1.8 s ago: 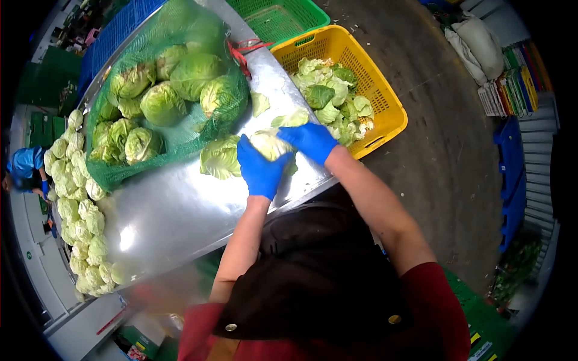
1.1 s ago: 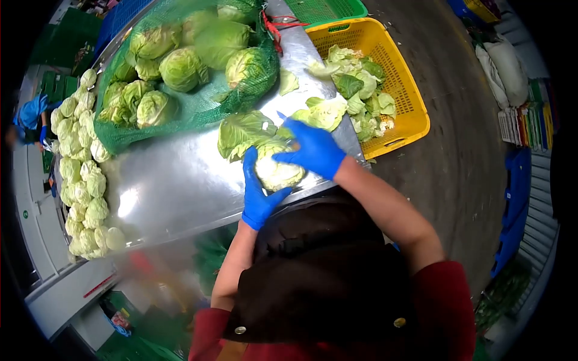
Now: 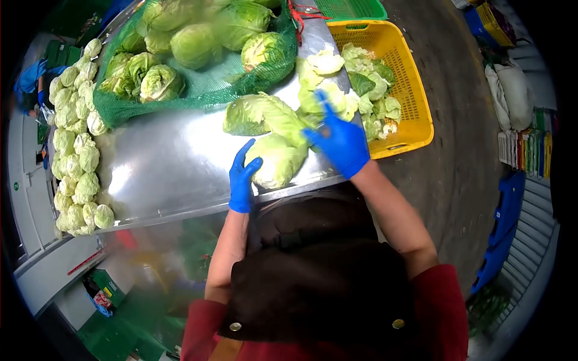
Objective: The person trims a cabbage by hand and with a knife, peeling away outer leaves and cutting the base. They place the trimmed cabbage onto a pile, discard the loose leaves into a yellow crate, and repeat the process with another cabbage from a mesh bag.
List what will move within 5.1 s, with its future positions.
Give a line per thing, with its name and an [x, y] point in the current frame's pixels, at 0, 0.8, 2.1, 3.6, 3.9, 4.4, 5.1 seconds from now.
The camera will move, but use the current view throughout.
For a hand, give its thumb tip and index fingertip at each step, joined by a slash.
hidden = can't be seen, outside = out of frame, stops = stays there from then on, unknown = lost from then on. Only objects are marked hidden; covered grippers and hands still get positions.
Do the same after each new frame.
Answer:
pale green cabbage: [273, 162] [276, 152] [281, 142] [274, 157] [274, 158] [264, 169] [250, 175]
curved knife: [322, 129] [294, 128] [330, 110] hidden [289, 126] [317, 105] [328, 105]
left hand: [260, 161]/[254, 142] [262, 168]/[261, 160] [295, 161]/[255, 125] [290, 175]/[255, 142] [287, 177]/[256, 144] [280, 179]/[246, 149] [226, 196]/[232, 125]
right hand: [307, 136]/[317, 113] [289, 155]/[291, 124] [321, 114]/[327, 115] [276, 140]/[283, 127] [280, 137]/[283, 128] [307, 114]/[312, 110] [262, 126]/[256, 115]

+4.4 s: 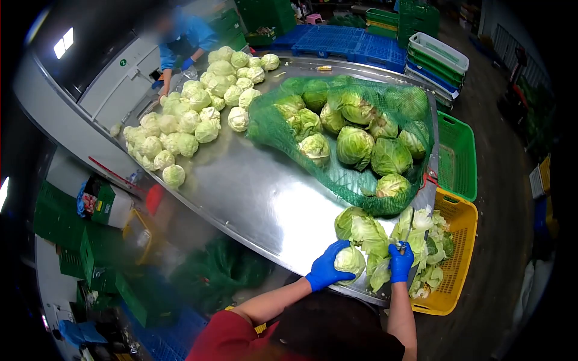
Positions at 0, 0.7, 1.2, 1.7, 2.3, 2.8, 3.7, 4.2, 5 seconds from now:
pale green cabbage: [349, 262] [354, 259] [361, 260] [350, 249] [345, 249] [347, 250] [339, 275] [338, 272] [302, 246]
curved knife: [400, 245] [412, 249] [423, 252] [415, 251] [397, 236] [372, 235] [364, 250] [377, 247] [383, 248]
bunch of loose cabbage leaves: [377, 236] [377, 236] [377, 236] [377, 236] [377, 236] [377, 236] [377, 236] [377, 236] [397, 239]
left hand: [353, 275]/[347, 243] [341, 260]/[360, 223] [355, 265]/[369, 233] [336, 237]/[350, 231] [331, 228]/[352, 232] [340, 237]/[356, 236] [334, 258]/[348, 259] [328, 254]/[345, 256] [283, 239]/[306, 233]
right hand: [391, 246]/[395, 246] [382, 238]/[378, 229] [403, 255]/[404, 252] [403, 250]/[414, 231] [388, 254]/[391, 248] [364, 259]/[373, 237] [362, 262]/[359, 263] [364, 260]/[363, 260] [376, 253]/[381, 242]

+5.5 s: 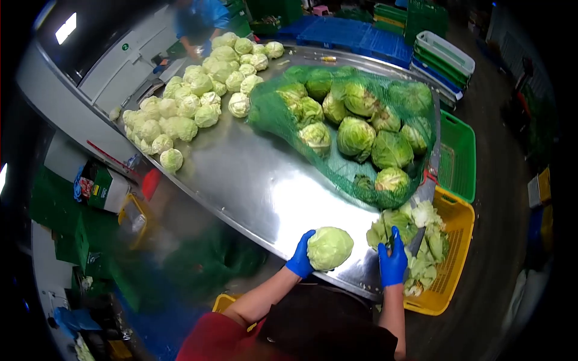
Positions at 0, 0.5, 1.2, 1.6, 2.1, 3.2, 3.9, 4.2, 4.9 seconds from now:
pale green cabbage: [329, 248] [345, 249] [337, 249] [339, 245] [343, 250] [303, 231] [184, 100] [200, 80] [200, 80]
curved knife: [389, 239] [389, 236] [371, 250] [363, 250] [378, 232] [415, 262] [372, 255] [359, 248] [400, 217]
bunch of loose cabbage leaves: [399, 228] [403, 228] [403, 228] [403, 228] [403, 228] [440, 231] [431, 249] stops
left hand: [313, 230]/[332, 233] [330, 245]/[339, 236] [344, 254]/[351, 221] [353, 257]/[353, 221] [347, 256]/[353, 225] [280, 219]/[305, 213] [172, 103]/[178, 101] [210, 91]/[221, 88] [357, 166]/[362, 158]
right hand: [384, 247]/[396, 230] [381, 243]/[372, 234] [371, 262]/[388, 240] [369, 264]/[382, 242] [370, 251]/[382, 235] [425, 247]/[420, 250] [379, 247]/[381, 243] [365, 241]/[366, 238] [390, 215]/[397, 208]

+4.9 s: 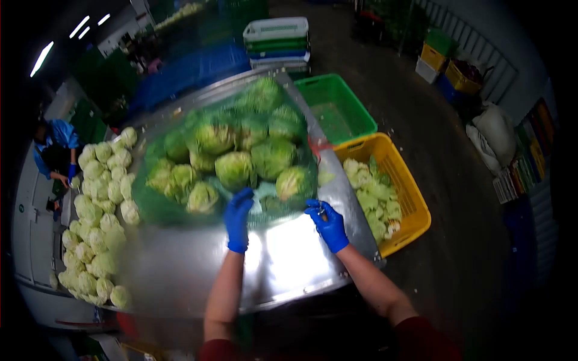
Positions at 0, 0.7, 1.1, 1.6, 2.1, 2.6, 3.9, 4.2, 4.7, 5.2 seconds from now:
round green cabbage: [294, 184] [294, 189] [277, 200] [288, 247] [292, 248] [303, 246] [281, 259] [303, 256] [306, 245] [293, 256]
curved knife: [321, 206] [293, 165] [296, 193] [318, 235] [312, 235] [332, 245] [330, 237] [317, 244] [307, 239] [339, 209]
bunch of loose cabbage leaves: hidden hidden hidden hidden hidden hidden [312, 243] [326, 235] stops
left hand: [248, 202]/[247, 191] [282, 191]/[290, 194] [249, 215]/[261, 202] [288, 253]/[266, 232] [290, 260]/[269, 240] [310, 253]/[288, 230] [282, 263]/[260, 245] [305, 260]/[288, 235] [323, 255]/[290, 228] [303, 273]/[275, 243]
right hand: [311, 212]/[311, 202] [285, 177]/[295, 169] [286, 206]/[290, 185] [306, 245]/[308, 230] [300, 244]/[305, 229] [328, 250]/[330, 239] [324, 243]/[325, 232] [310, 253]/[310, 232] [315, 248]/[320, 228] [338, 223]/[347, 205]

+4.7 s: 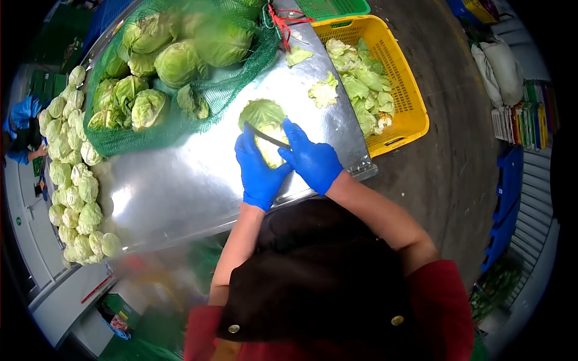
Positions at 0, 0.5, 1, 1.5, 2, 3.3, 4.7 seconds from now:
round green cabbage: [273, 147] [256, 163] [265, 154] [267, 148] [261, 157] [270, 133] [258, 161]
curved knife: [273, 140] [317, 97] [279, 124] [273, 144] [298, 125] [271, 126] [308, 126]
left hand: [295, 160]/[248, 127] [270, 186]/[232, 148] [279, 170]/[236, 143] [284, 162]/[236, 135] [275, 176]/[235, 142] [280, 141]/[242, 116] [260, 183]/[242, 135]
right hand: [284, 151]/[289, 124] [317, 115]/[329, 93] [280, 137]/[287, 130] [286, 158]/[291, 125] [288, 128]/[298, 126] [281, 140]/[289, 106] [295, 139]/[296, 115]

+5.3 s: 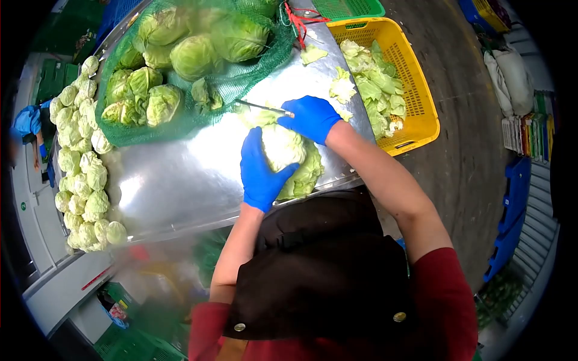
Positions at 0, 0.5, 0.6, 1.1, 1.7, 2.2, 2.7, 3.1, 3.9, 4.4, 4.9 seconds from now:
round green cabbage: [281, 149] [261, 151] [259, 150] [239, 157] [231, 172] [225, 194] [240, 196] [220, 194] [58, 202] [55, 207] [55, 207]
curved knife: [270, 109] [259, 119] [271, 132] [322, 84] [327, 103] [303, 155] [283, 157] [282, 156] [265, 160] [248, 168] [270, 152]
bunch of loose cabbage leaves: [303, 170] [303, 170] [303, 170] [311, 138] [332, 116] [346, 106] stops
left hand: [294, 163]/[256, 130] [276, 167]/[241, 134] [273, 167]/[238, 135] [213, 166]/[223, 149] [223, 178]/[236, 151] [246, 182]/[232, 164] [247, 195]/[243, 168] [197, 202]/[212, 174] [62, 226]/[63, 205] [184, 172]/[194, 163] [216, 184]/[218, 176]
right hand: [281, 122]/[287, 116] [266, 144]/[269, 108] [262, 142]/[266, 121] [332, 105]/[334, 98] [320, 111]/[323, 94] [294, 160]/[293, 156] [282, 176]/[278, 173] [283, 173]/[279, 173] [262, 176]/[260, 174] [248, 182]/[245, 179] [273, 174]/[269, 171]

